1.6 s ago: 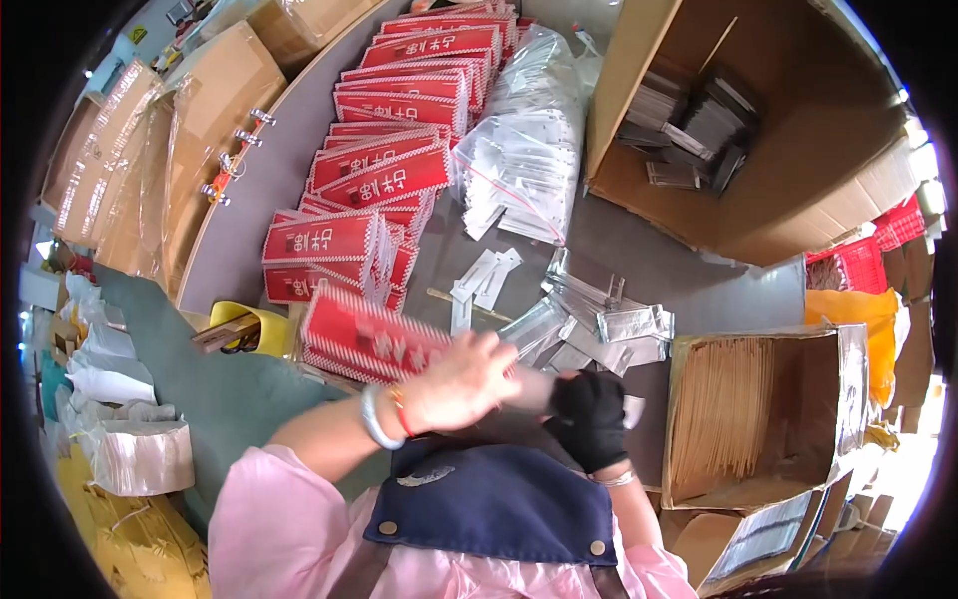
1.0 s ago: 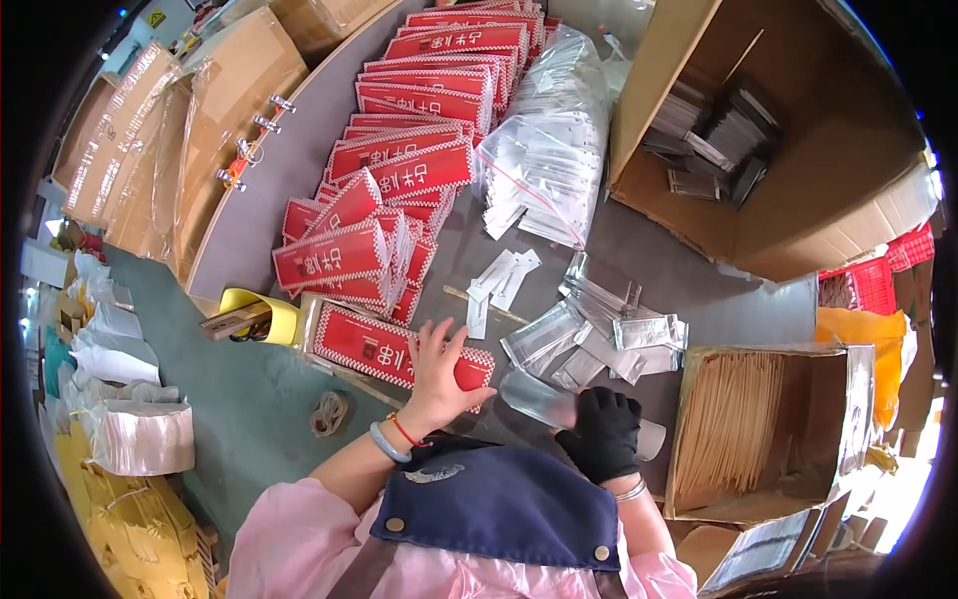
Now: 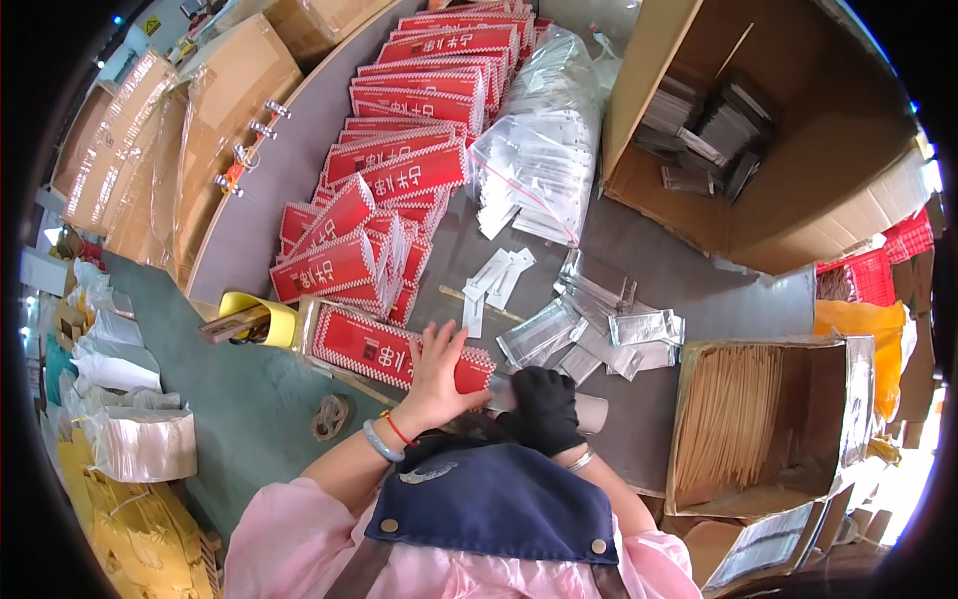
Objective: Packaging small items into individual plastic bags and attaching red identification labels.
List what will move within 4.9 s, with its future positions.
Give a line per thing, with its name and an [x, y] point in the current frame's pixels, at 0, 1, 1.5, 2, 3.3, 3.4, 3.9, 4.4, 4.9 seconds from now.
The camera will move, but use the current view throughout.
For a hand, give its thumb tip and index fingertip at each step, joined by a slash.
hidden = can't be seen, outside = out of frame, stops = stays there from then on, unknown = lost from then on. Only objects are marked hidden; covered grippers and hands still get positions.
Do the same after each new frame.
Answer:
translucent plastic guide scoop: [516, 397] [541, 402] [541, 402] [541, 402] [587, 389] [584, 395] [584, 407] [586, 398] [576, 403]
pile of red sleeves: [356, 255] [356, 255] [356, 255] [356, 255] [356, 255] [342, 257] [386, 164] [385, 184] [373, 208]
red printed sleeve: [401, 353] [406, 362] [406, 362] [404, 363] [325, 273] [305, 272] [354, 176] hidden hidden
wooden chopsticks: hidden hidden [647, 375] [586, 377] hidden hidden hidden hidden hidden
small clear packet: hidden [620, 332] [564, 368] [539, 393] hidden hidden hidden hidden hidden
left hand: [487, 391]/[465, 328] [596, 351]/[604, 317] [538, 378]/[560, 344] [515, 411]/[534, 373] [382, 307]/[388, 256] [359, 310]/[333, 227] [426, 211]/[394, 140] [407, 257]/[418, 204] [461, 407]/[485, 382]
right hand: [502, 420]/[520, 378] [698, 459]/[706, 451] [677, 422]/[677, 413] [628, 417]/[628, 401] [587, 421]/[614, 390] [582, 423]/[604, 403] [583, 402]/[605, 391] [583, 432]/[604, 413] [577, 438]/[603, 405]

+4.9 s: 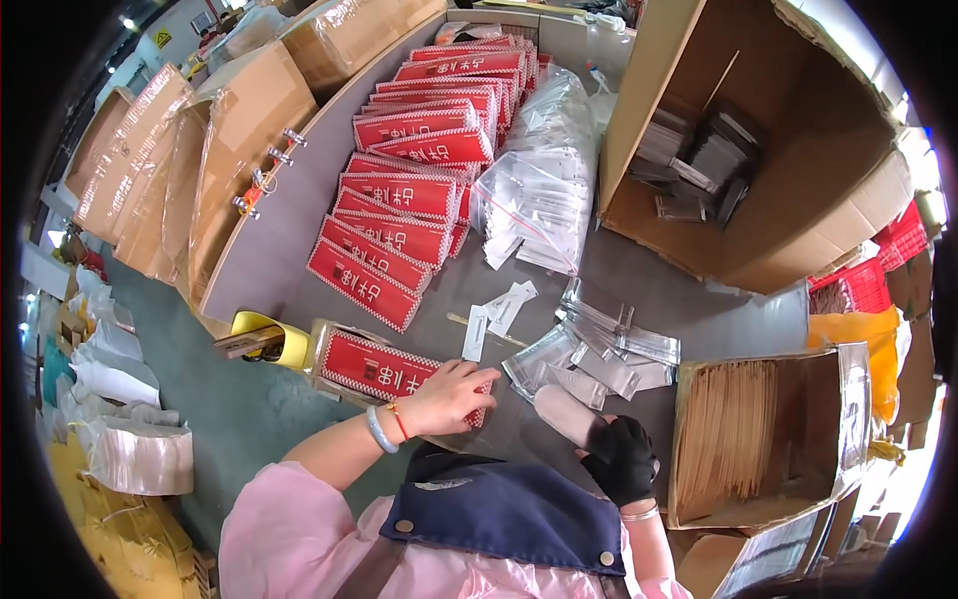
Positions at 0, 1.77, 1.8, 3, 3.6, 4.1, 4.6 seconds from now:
translucent plastic guide scoop: [581, 422] [529, 420] [529, 420] [529, 420] [578, 422] [523, 413] [566, 404]
red printed sleeve: [401, 379] [405, 382] [405, 382] [433, 396] hidden hidden hidden
left hand: [469, 427]/[494, 403] [540, 386]/[548, 372] [541, 386]/[549, 372] [509, 431]/[530, 402] [480, 400]/[467, 347] [490, 412]/[469, 353] [499, 314]/[492, 303]
right hand: [582, 456]/[606, 423] [693, 468]/[698, 473] [695, 470]/[700, 473] [520, 437]/[534, 406] [568, 448]/[591, 413] [514, 444]/[533, 406] [692, 464]/[707, 458]

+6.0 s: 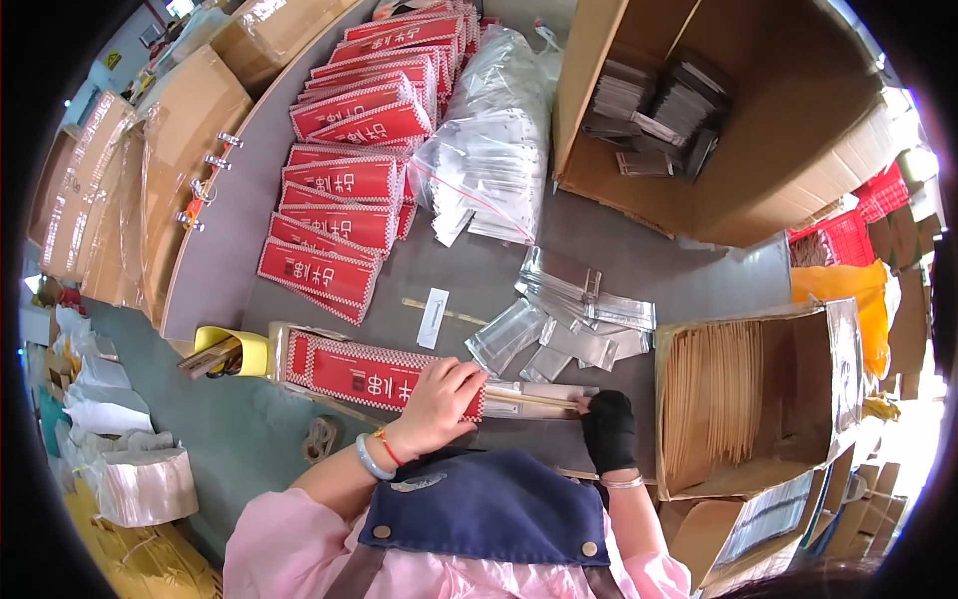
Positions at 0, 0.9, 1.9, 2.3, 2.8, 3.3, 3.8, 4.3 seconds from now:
translucent plastic guide scoop: [531, 407] [562, 363] [466, 399] [536, 397] [536, 397] [536, 397] [536, 397] [544, 390]
red printed sleeve: [392, 380] [328, 266] hidden hidden hidden hidden hidden hidden
red printed sleeve: hidden [367, 372] [367, 372] [367, 372] [367, 372] [368, 373] [392, 379] [319, 274]
small white sachet: [433, 317] [433, 317] [433, 317] [479, 311] [507, 320] hidden hidden hidden
small clear packet: hidden hidden hidden hidden [504, 340] [512, 397] hidden hidden
left hand: [477, 423]/[487, 375] [452, 349]/[449, 314] [444, 343]/[424, 314] [469, 325]/[463, 309] [489, 342]/[479, 325] [456, 416]/[464, 373] [493, 409]/[509, 375] [421, 354]/[414, 320]
right hand: [569, 407]/[570, 400] [569, 397]/[601, 362] [533, 407]/[553, 368] [684, 444]/[698, 436] [700, 444]/[708, 437] [588, 424]/[577, 404] [505, 413]/[517, 384] [552, 417]/[577, 377]

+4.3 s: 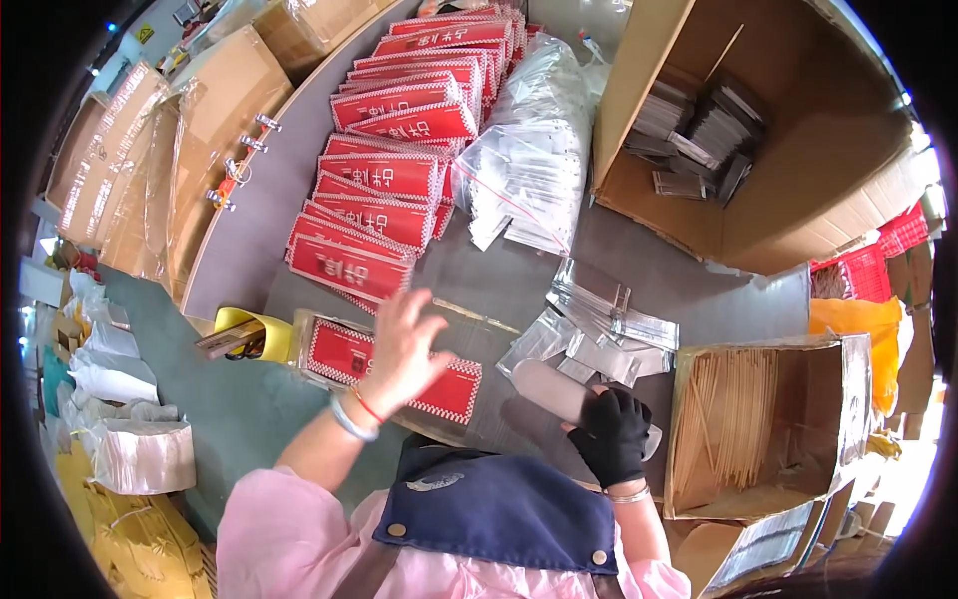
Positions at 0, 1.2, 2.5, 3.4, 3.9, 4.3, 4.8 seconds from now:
translucent plastic guide scoop: [576, 403] [547, 399] [542, 411] stops
red printed sleeve: [389, 368] [389, 368] [389, 368] [389, 368] [389, 368] [397, 370] [408, 378]
wooden chopsticks: hidden hidden hidden hidden hidden [736, 413] [520, 402]
small clear packet: hidden hidden hidden [580, 309] [577, 315] [538, 406] [524, 409]
bunch of white sachets: hidden [522, 214] [497, 284] stops
left hand: [445, 357]/[442, 322] [530, 244]/[553, 211] [471, 318]/[474, 316] [554, 324]/[569, 292] [556, 331]/[561, 304] [500, 416]/[519, 394] [492, 427]/[501, 386]
right hand: [568, 429]/[596, 392] [593, 412]/[615, 385] [691, 442]/[722, 428] [691, 456]/[704, 452] [701, 458]/[702, 465] [717, 468]/[721, 463] [566, 422]/[563, 408]

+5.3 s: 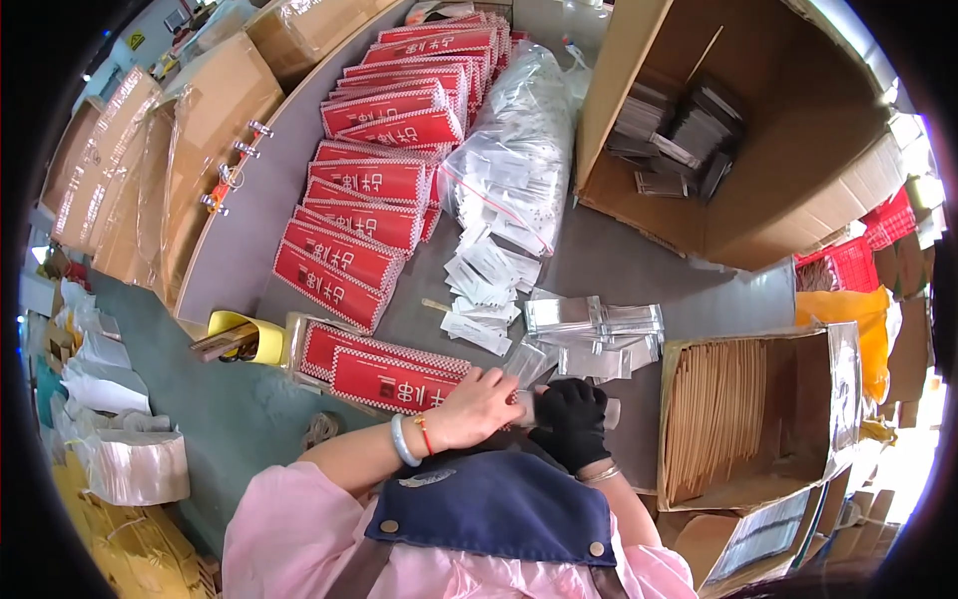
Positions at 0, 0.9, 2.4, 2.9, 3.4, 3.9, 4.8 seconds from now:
translucent plastic guide scoop: [533, 407] [534, 419] [521, 411] [521, 411] [521, 411] [574, 390] [501, 405]
red printed sleeve: [407, 389] [331, 261] hidden hidden hidden hidden hidden
red printed sleeve: hidden [383, 368] [379, 371] [384, 371] [409, 381] [384, 317] [339, 299]
wooden chopsticks: hidden hidden [748, 400] [531, 412] hidden hidden hidden
small clear packet: hidden hidden [568, 314] [519, 405] hidden hidden hidden
left hand: [505, 417]/[514, 408] [475, 404]/[448, 343] [551, 329]/[551, 311] [475, 424]/[485, 379] [505, 422]/[520, 379] [468, 364]/[470, 359] [473, 399]/[454, 341]
right hand: [527, 431]/[544, 389] [520, 443]/[540, 403] [718, 452]/[716, 453] [585, 435]/[581, 418] [514, 427]/[531, 393] [565, 423]/[590, 383] [496, 433]/[513, 391]

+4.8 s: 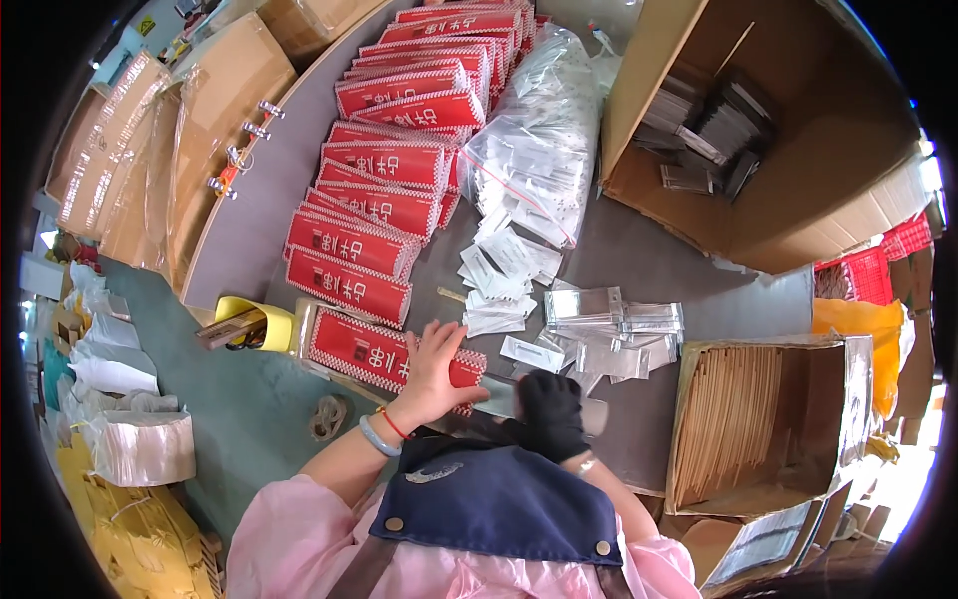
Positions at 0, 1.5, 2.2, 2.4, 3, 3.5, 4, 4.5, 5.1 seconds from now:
translucent plastic guide scoop: [512, 400] [532, 407] [544, 397] [580, 390] [566, 409] [517, 401] [526, 404] stops
red printed sleeve: [394, 356] [393, 362] [410, 370] [389, 311] [350, 253] stops
small clear packet: hidden hidden hidden hidden hidden hidden [583, 307] [586, 310] [541, 402]
left hand: [483, 392]/[466, 332] [480, 416]/[497, 372] [515, 407]/[534, 387] [489, 363]/[490, 358] [483, 395]/[461, 332] [476, 300]/[485, 268] [489, 317]/[489, 310] [558, 324]/[568, 298] [506, 410]/[518, 389]
right hand: [506, 427]/[525, 385] [618, 436]/[613, 420] [541, 421]/[561, 377] [573, 420]/[599, 382] [553, 434]/[580, 395] [565, 410]/[586, 375] [707, 451]/[716, 448] [704, 453]/[711, 447] [722, 452]/[725, 447]

